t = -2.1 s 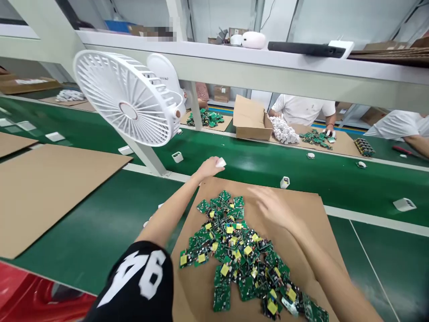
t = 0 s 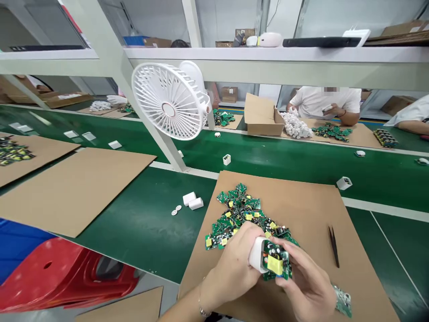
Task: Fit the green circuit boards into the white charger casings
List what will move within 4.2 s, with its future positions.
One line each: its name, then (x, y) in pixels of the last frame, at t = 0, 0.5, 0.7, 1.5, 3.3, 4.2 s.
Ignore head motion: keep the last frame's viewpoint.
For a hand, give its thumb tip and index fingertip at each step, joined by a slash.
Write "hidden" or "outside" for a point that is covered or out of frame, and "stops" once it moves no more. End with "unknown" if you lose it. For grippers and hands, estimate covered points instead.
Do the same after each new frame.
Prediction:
white charger casing: (258, 254) (294, 255) (297, 260) (294, 265) (263, 155) (324, 178)
white charger casing: (180, 154) (180, 154) (180, 154) (180, 154) (180, 154) (247, 164)
green circuit board: (276, 260) (307, 266) (310, 271) (294, 269) hidden hidden
left hand: (259, 251)/(267, 246) (284, 257)/(293, 253) (289, 262)/(298, 258) (291, 265)/(296, 256) (258, 166)/(257, 161) (253, 165)/(249, 161)
right hand: (277, 276)/(284, 247) (305, 277)/(315, 251) (311, 283)/(321, 258) (295, 289)/(297, 249) (309, 246)/(299, 239) (286, 192)/(277, 197)

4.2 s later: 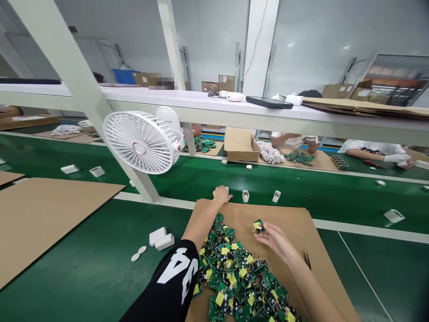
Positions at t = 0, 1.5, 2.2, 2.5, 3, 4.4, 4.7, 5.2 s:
white charger casing: (227, 191) (249, 297) (238, 294) (238, 295) (242, 300) (249, 292) (249, 295) (247, 297)
green circuit board: (259, 226) (276, 298) (268, 301) (268, 309) (270, 315) (271, 305) (273, 300) (275, 307)
left hand: (231, 192)/(227, 188) (242, 273)/(254, 279) (243, 279)/(252, 283) (242, 284)/(252, 286) (243, 290)/(256, 291) (247, 281)/(256, 287) (250, 278)/(256, 286) (251, 281)/(258, 288)
right hand: (260, 220)/(254, 226) (286, 315)/(284, 279) (273, 316)/(271, 285) outside/(269, 289) outside/(272, 293) (276, 320)/(274, 289) (278, 313)/(276, 281) (280, 321)/(276, 289)

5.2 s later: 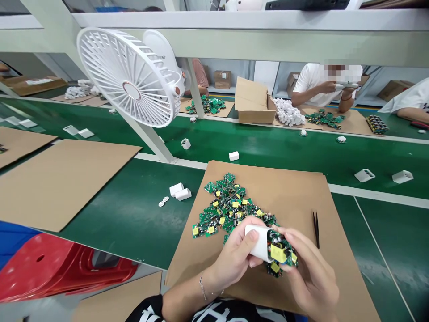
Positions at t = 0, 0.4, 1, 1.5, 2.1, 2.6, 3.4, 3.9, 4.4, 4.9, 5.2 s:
white charger casing: hidden hidden hidden (259, 241) (247, 231) (238, 191) (266, 152) (285, 156) stops
white charger casing: (234, 156) (234, 156) (234, 156) (234, 156) (234, 156) (277, 161) (274, 198) (271, 185) (212, 198) (229, 215) (237, 223)
green circuit board: (281, 250) (282, 253) (274, 251) (261, 250) (248, 227) hidden hidden hidden hidden hidden hidden
green circuit board: hidden hidden hidden hidden hidden hidden hidden hidden (243, 187) (255, 221) (273, 224)
left hand: (260, 229)/(265, 235) (258, 232)/(265, 237) (260, 231)/(269, 236) (251, 220)/(251, 214) (252, 239)/(257, 221) (225, 191)/(241, 188) (271, 156)/(270, 151) (273, 195)/(286, 174) (221, 202)/(222, 188) (250, 219)/(243, 210) (254, 231)/(245, 215)
right hand: (285, 259)/(284, 236) (286, 262)/(284, 237) (279, 269)/(276, 235) (258, 249)/(252, 223) (281, 218)/(270, 205) (273, 163)/(274, 159) (279, 205)/(274, 195) (271, 189)/(273, 182) (238, 186)/(238, 185) (258, 238)/(257, 208) (281, 235)/(277, 207)

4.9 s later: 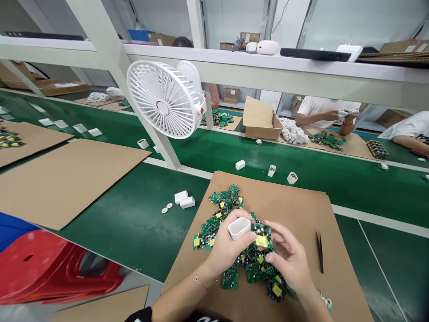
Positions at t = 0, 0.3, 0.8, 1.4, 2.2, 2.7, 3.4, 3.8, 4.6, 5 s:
white charger casing: (239, 228) (244, 235) (245, 242) (249, 252) (257, 215) (245, 191) (256, 160) (264, 167) stops
white charger casing: (240, 165) (240, 165) (240, 165) (240, 165) (240, 165) (285, 172) (280, 186) (206, 197) (233, 241) (239, 244)
green circuit board: (262, 236) (281, 241) (272, 249) (270, 263) (248, 224) hidden hidden hidden hidden hidden
green circuit board: hidden hidden hidden hidden hidden hidden hidden (234, 191) (256, 238) (258, 245)
left hand: (258, 234)/(250, 224) (262, 246)/(253, 229) (251, 255)/(258, 251) (255, 278)/(261, 261) (246, 227)/(249, 213) (230, 189)/(237, 190) (256, 164)/(254, 159) (216, 197)/(210, 192) (253, 254)/(248, 226) (256, 257)/(254, 228)
right hand: (265, 254)/(264, 223) (289, 253)/(284, 223) (279, 268)/(275, 231) (269, 285)/(267, 244) (270, 177)/(267, 175) (277, 181)/(279, 171) (268, 203)/(257, 191) (228, 189)/(226, 179) (265, 250)/(262, 226) (268, 258)/(263, 231)

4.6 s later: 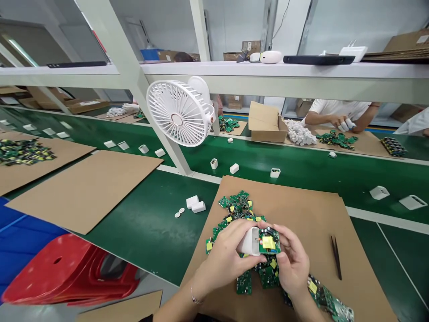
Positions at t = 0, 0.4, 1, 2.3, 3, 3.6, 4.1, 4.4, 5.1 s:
white charger casing: (250, 241) (257, 243) (266, 243) (290, 237) (291, 227) (293, 225) (310, 231) (290, 196) (267, 165)
white charger casing: (234, 168) (234, 168) (234, 168) (234, 168) (234, 168) (234, 168) (234, 168) (318, 181) (314, 220)
green circuit board: (269, 241) (271, 248) (276, 259) (288, 264) (284, 261) (280, 260) (271, 250) hidden hidden
left hand: (266, 258)/(260, 229) (270, 260)/(266, 231) (277, 265)/(275, 236) (284, 270)/(282, 241) (280, 263)/(280, 239) (285, 270)/(285, 243) (271, 256)/(287, 249) (258, 200)/(262, 199) (268, 162)/(266, 160)
right hand: (279, 253)/(274, 229) (282, 261)/(276, 234) (286, 277)/(282, 247) (299, 285)/(296, 251) (292, 280)/(289, 248) (283, 273)/(281, 237) (268, 237)/(262, 221) (309, 180)/(315, 176) (307, 227)/(310, 232)

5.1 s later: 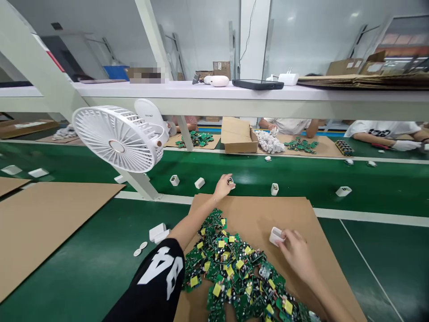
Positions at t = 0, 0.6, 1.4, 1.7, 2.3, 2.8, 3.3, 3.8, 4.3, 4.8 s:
white charger casing: (231, 182) (228, 206) stops
white charger casing: (276, 236) (235, 244) outside outside outside outside outside (221, 278) (218, 233) (226, 201)
white charger casing: (199, 182) (199, 182) (199, 182) (199, 182) (199, 182) (199, 182) (199, 182) (199, 182) (266, 189) (259, 245)
green circuit board: hidden hidden (259, 291) (274, 297) (250, 307) (250, 317) outside (231, 261) hidden hidden
left hand: (237, 176)/(236, 174) (245, 250)/(249, 234) (231, 302)/(251, 303) outside/(253, 320) (222, 304)/(235, 296) (227, 313)/(241, 294) (232, 318)/(246, 307) (223, 264)/(230, 248) (211, 231)/(224, 222) (227, 202)/(225, 198)
right hand: (279, 239)/(283, 244) (252, 244)/(250, 232) (263, 282)/(249, 270) (282, 307)/(268, 274) (256, 321)/(256, 288) outside/(249, 299) (249, 310)/(246, 266) (258, 226)/(252, 215) (265, 189)/(267, 181) (270, 248)/(266, 237)

